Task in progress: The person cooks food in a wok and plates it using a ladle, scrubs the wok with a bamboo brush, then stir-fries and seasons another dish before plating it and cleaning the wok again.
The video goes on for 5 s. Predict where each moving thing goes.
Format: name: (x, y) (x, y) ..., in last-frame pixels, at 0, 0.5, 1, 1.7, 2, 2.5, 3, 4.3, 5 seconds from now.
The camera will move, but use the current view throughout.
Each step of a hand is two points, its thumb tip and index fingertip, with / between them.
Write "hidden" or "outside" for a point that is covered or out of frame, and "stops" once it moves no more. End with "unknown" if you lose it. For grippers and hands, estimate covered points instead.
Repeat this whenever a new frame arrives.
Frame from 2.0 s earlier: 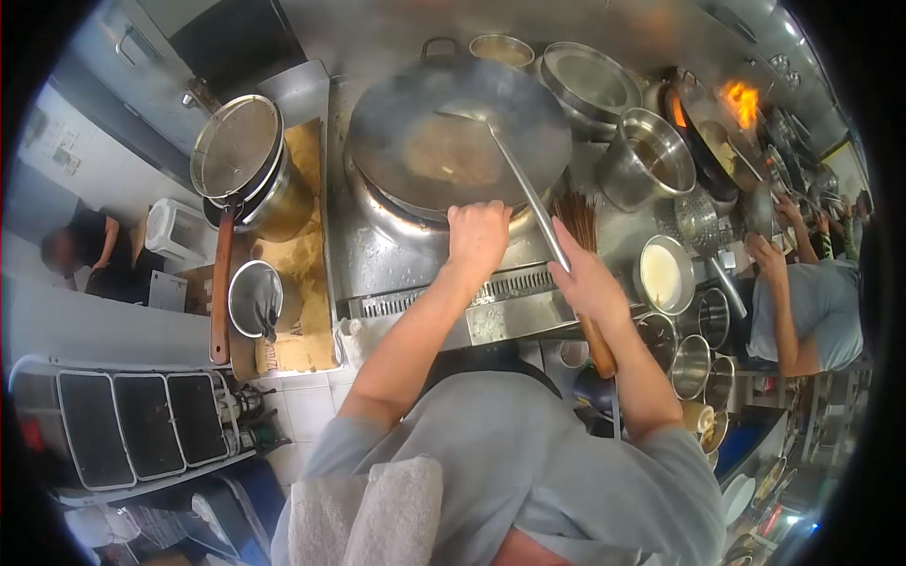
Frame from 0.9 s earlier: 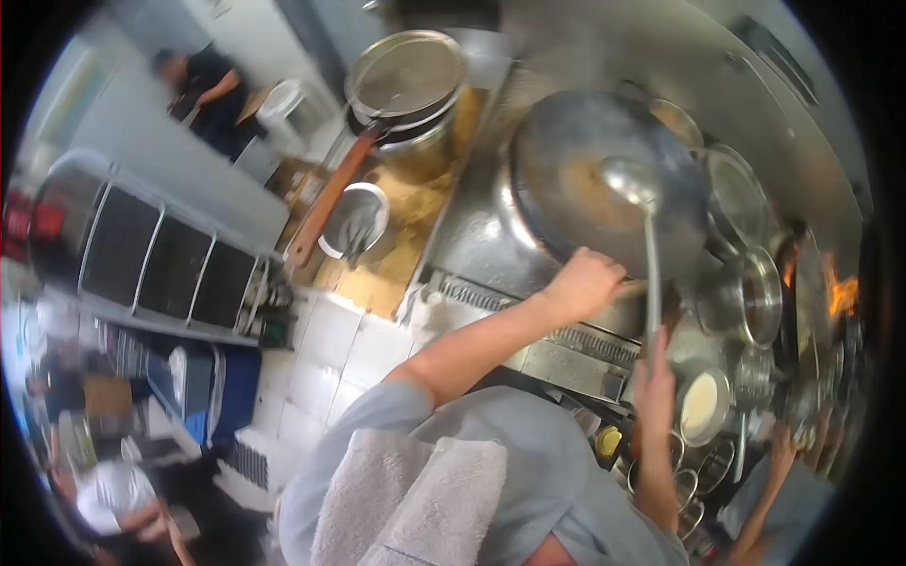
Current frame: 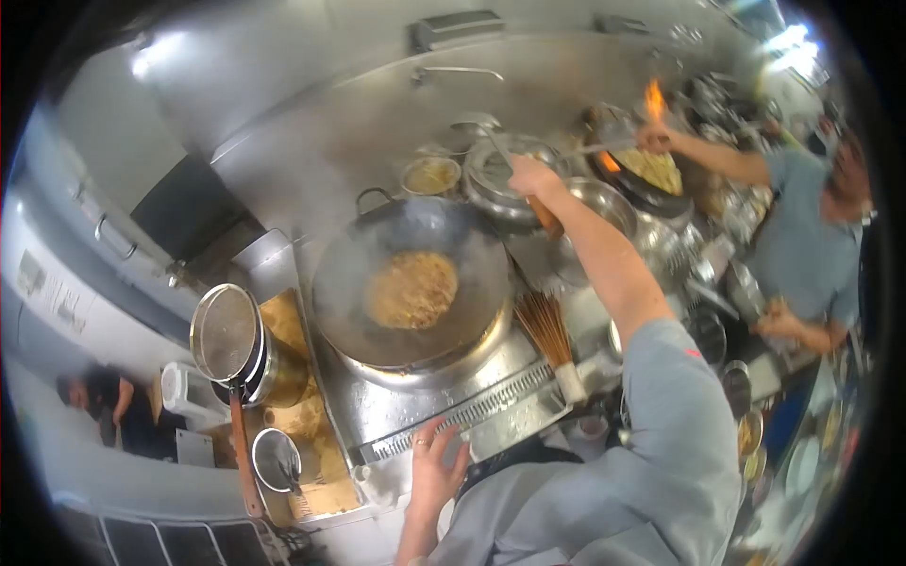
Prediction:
large black wok: (411, 283) (411, 283) (411, 283) (411, 283) (411, 283) (411, 283) (411, 283) (424, 297) (433, 319)
steel ladle with wooden handle: (512, 166) (672, 405) (689, 401) (694, 391) (695, 396) (677, 363) (488, 318) (534, 363) (507, 359)
folded white cloth: (379, 484) (379, 484) (379, 484) (379, 484) (379, 484) (379, 484) (366, 478) (438, 379) (457, 422)
left hand: (465, 447)/(456, 429) (547, 453)/(548, 444) (624, 347)/(617, 342) (626, 344)/(620, 342) (624, 346)/(618, 343) (486, 441)/(475, 421) (384, 486)/(355, 477) (440, 364)/(446, 361) (464, 406)/(469, 400)
right hand: (514, 179)/(512, 164) (661, 451)/(676, 420) (694, 431)/(694, 407) (703, 422)/(699, 399) (707, 422)/(701, 403) (713, 381)/(693, 377) (501, 357)/(497, 311) (582, 392)/(546, 351) (518, 383)/(504, 339)

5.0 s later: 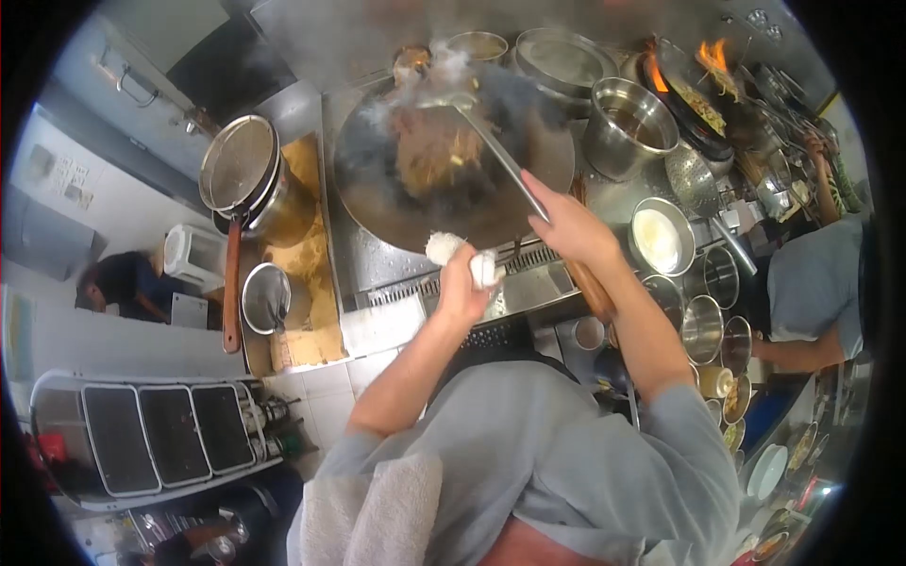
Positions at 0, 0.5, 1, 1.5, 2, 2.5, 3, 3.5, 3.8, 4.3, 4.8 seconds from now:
large black wok: (453, 160) (448, 139) (451, 151) (453, 155) (448, 144) (453, 161) (444, 132) stops
steel ladle with wooden handle: (527, 192) (533, 213) (542, 193) (551, 201) (549, 205) (561, 197) (679, 178) (646, 165) (522, 159) (567, 228) (569, 236)
folded white cloth: (462, 258) (450, 233) (460, 240) (459, 244) (443, 215) (457, 255) (422, 200) (431, 201) (429, 202) (438, 220) (427, 206)
left hand: (473, 237)/(479, 232) (454, 223)/(462, 220) (455, 224)/(467, 218) (467, 220)/(477, 216) (443, 202)/(450, 198) (460, 241)/(467, 237) (424, 186)/(441, 186) (430, 186)/(445, 192) (430, 186)/(445, 190) (437, 211)/(444, 209) (433, 188)/(440, 191)
right hand: (535, 220)/(527, 172) (556, 246)/(536, 197) (554, 216)/(539, 169) (569, 221)/(544, 176) (564, 243)/(547, 188) (584, 249)/(572, 190) (675, 198)/(682, 173) (659, 194)/(647, 167) (526, 177)/(522, 152) (602, 271)/(578, 218) (591, 270)/(572, 217)

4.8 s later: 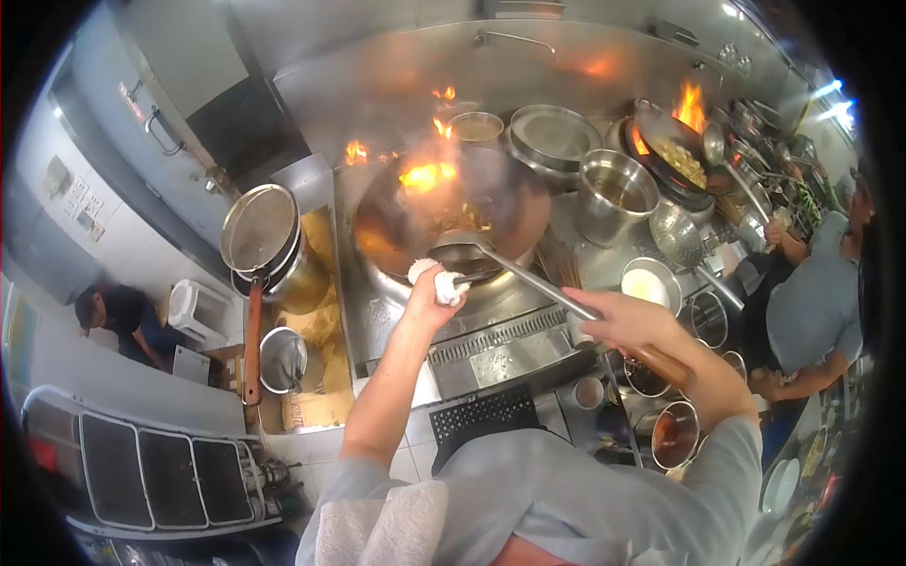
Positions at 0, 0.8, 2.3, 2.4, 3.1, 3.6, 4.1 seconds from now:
large black wok: (452, 215) (442, 221) (493, 449) (490, 490) outside outside outside
steel ladle with wooden handle: (563, 300) (550, 303) outside outside outside outside outside
folded white cloth: (437, 280) (445, 333) (367, 468) (373, 492) (392, 556) (413, 540) (377, 565)
left hand: (443, 264)/(448, 267) (457, 335)/(456, 323) (371, 473)/(384, 473) (377, 496)/(383, 500) (394, 560)/(395, 562) (415, 545)/(414, 547) outside
right hand: (584, 327)/(565, 284) (544, 328)/(543, 300) outside/(446, 559) outside outside outside outside

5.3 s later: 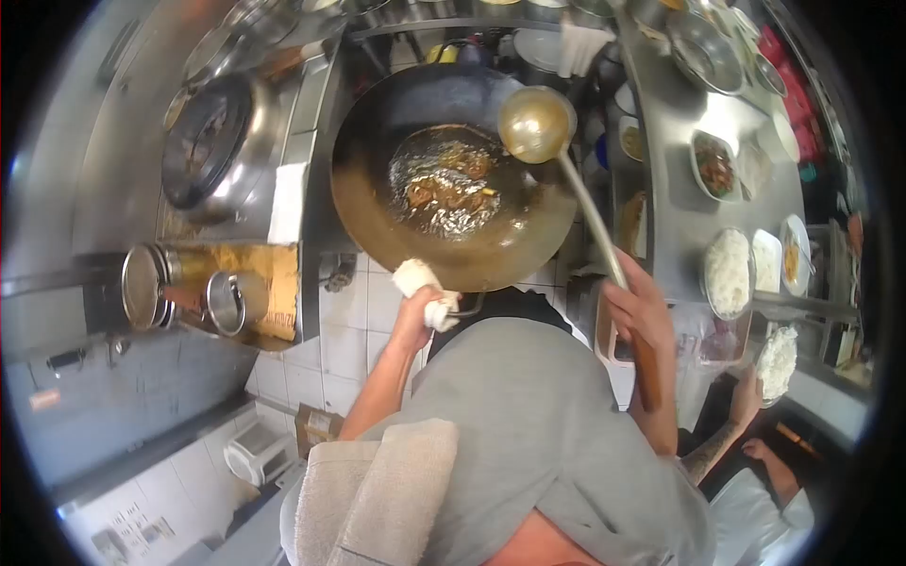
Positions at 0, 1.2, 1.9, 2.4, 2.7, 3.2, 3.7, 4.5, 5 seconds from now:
large black wok: (456, 178) (446, 204) (453, 189) (448, 195) (473, 197) (372, 140) (208, 119) stops
steel ladle with wooden handle: (602, 241) (570, 261) (532, 239) (591, 254) (535, 291) (769, 310) (741, 265) (741, 245) (725, 247)
folded white cloth: (426, 291) (415, 317) (439, 298) (417, 307) (450, 272) (320, 306) (205, 176) (298, 118) (452, 117)
left hand: (435, 292)/(447, 285) (424, 310)/(432, 307) (449, 293)/(453, 287) (431, 305)/(437, 296) (458, 262)/(463, 264) (310, 285)/(323, 294) (202, 156)/(212, 150) (294, 106)/(306, 101) (463, 112)/(464, 113)
right hand: (607, 291)/(606, 249) (578, 300)/(565, 263) (546, 280)/(533, 245) (609, 303)/(597, 263) (575, 320)/(550, 299) (759, 377)/(760, 324) (720, 285)/(740, 270) (712, 261)/(735, 258) (693, 277)/(729, 266)

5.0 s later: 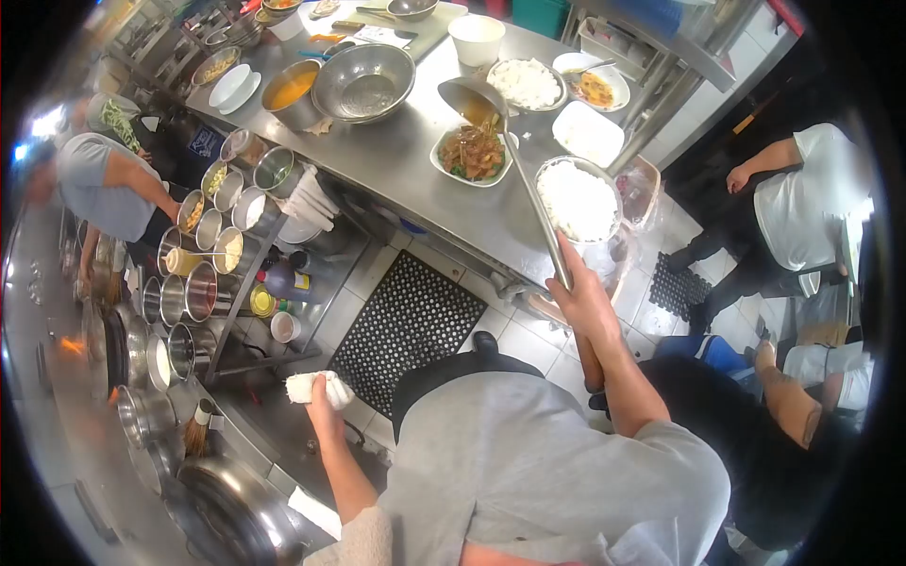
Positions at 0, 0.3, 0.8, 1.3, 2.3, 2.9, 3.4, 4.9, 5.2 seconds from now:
steel ladle with wooden handle: (545, 226) (531, 227) (527, 216) (475, 263) (150, 495) (138, 460) (126, 476) (144, 494) (194, 534)
folded white cloth: (319, 388) (329, 367) (379, 336) (317, 408) (301, 529) (262, 525) (232, 519) (187, 521) (206, 551)
left hand: (318, 377)/(320, 375) (335, 358)/(334, 352) (392, 334)/(391, 328) (320, 399)/(319, 393) (293, 529)/(298, 530) (341, 444)/(352, 441) (239, 509)/(218, 522) (186, 525)/(176, 514) (211, 560)/(195, 545)
right hand: (553, 283)/(563, 232) (537, 294)/(549, 250) (529, 289)/(545, 243) (493, 321)/(469, 293) (158, 488)/(157, 485) (150, 457)/(144, 453) (116, 463)/(123, 470) (141, 484)/(142, 483) (183, 455)/(184, 444)

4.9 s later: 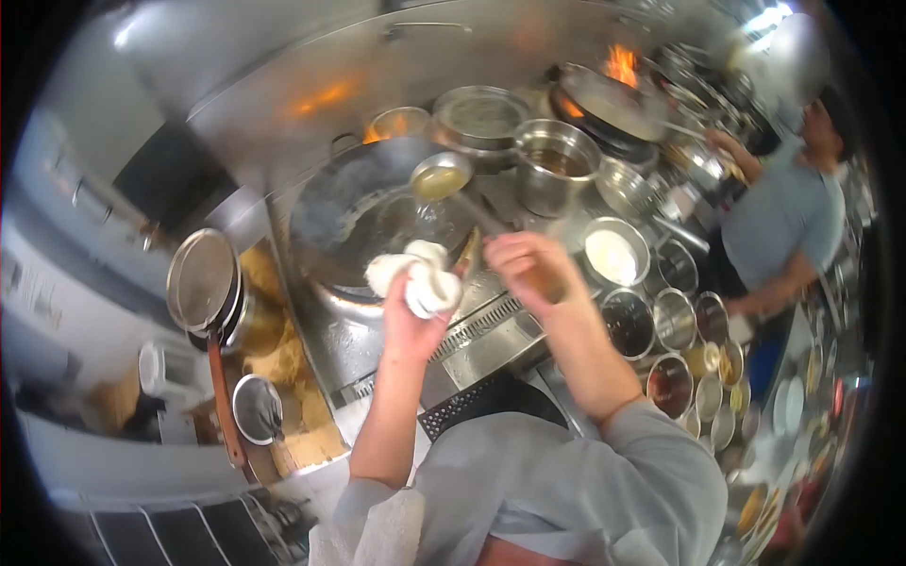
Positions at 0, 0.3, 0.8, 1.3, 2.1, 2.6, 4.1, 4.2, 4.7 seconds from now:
steel ladle with wooden handle: (488, 224) (387, 271) (366, 284) (360, 297) (354, 299) (371, 283) (333, 315) (336, 318) (335, 277)
folded white cloth: (415, 277) (351, 283) (366, 314) (338, 315) (333, 320) (365, 309) (355, 376) (364, 376) (367, 351)
bamboo wok brush: hidden (518, 253) (516, 185) (400, 224) (387, 188) (409, 225) (422, 190) (420, 142) (418, 129)
left hand: (408, 268)/(430, 254) (334, 282)/(364, 262) (377, 305)/(385, 308) (334, 302)/(346, 299) (331, 306)/(341, 305) (372, 293)/(384, 297) (341, 383)/(340, 368) (352, 382)/(348, 363) (364, 361)/(351, 337)
right hand: (511, 236)/(510, 236) (507, 274)/(516, 269) (547, 235)/(539, 199) (432, 218)/(408, 204) (415, 207)/(396, 195) (443, 209)/(428, 205) (464, 189)/(441, 169) (476, 154)/(456, 126) (484, 175)/(467, 121)

